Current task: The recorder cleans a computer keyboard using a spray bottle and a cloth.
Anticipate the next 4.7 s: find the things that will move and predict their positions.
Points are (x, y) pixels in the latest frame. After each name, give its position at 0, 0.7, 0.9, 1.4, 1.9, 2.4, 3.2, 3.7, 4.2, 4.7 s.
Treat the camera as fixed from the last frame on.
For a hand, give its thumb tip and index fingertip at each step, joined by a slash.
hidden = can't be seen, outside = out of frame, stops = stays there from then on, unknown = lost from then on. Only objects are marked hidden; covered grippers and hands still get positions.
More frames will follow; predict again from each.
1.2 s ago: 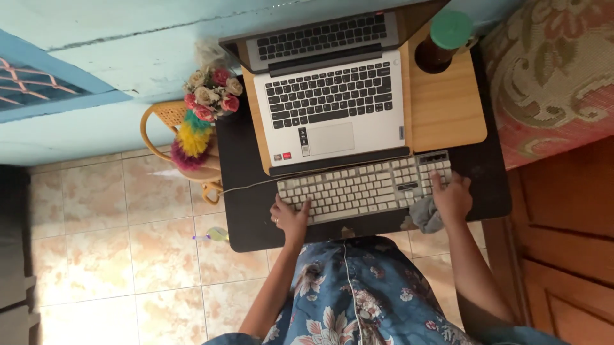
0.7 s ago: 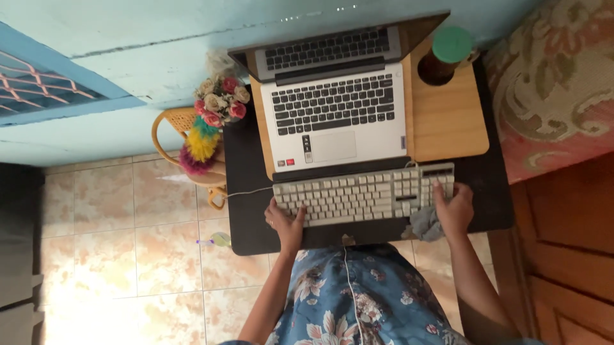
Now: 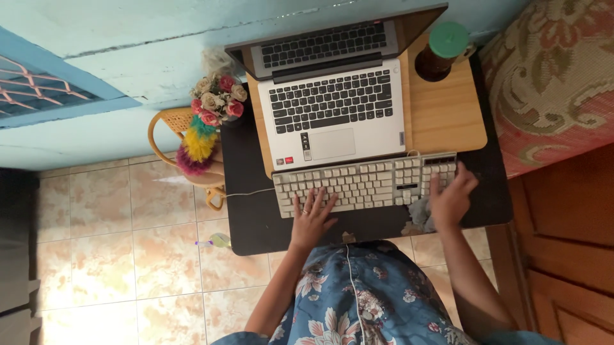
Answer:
gray cloth: (420, 215) (385, 235) (388, 240) (384, 239) (457, 207) (474, 179) (474, 179) (474, 179) (474, 179) (469, 177)
left hand: (338, 222)/(336, 194) (336, 220)/(334, 197) (340, 224)/(340, 206) (343, 217)/(342, 200) (332, 218)/(326, 196) (330, 214)/(322, 195) (328, 215)/(326, 198) (320, 222)/(313, 202) (330, 284)/(313, 261) outside
right hand: (434, 173)/(461, 164) (365, 215)/(378, 181) (368, 218)/(379, 188) (367, 215)/(371, 192) (463, 164)/(470, 164) (344, 227)/(340, 208) (339, 221)/(337, 202) (318, 217)/(316, 193) (327, 272)/(323, 258) (455, 194)/(483, 171)

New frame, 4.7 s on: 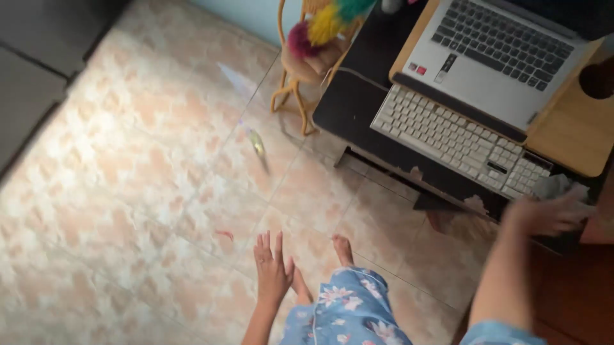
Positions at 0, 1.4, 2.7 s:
gray cloth: (559, 190) (242, 264) (232, 217)
yellow-green spray bottle with purple nozzle: (255, 142) (255, 142) (239, 159)
small thin red tool: (224, 235) (224, 235) (219, 213)
left hand: (293, 254)/(278, 231) (237, 268)/(224, 257) (222, 214)/(222, 216)
right hand: (532, 197)/(580, 191) (243, 251)/(241, 252) (231, 155)/(231, 155)

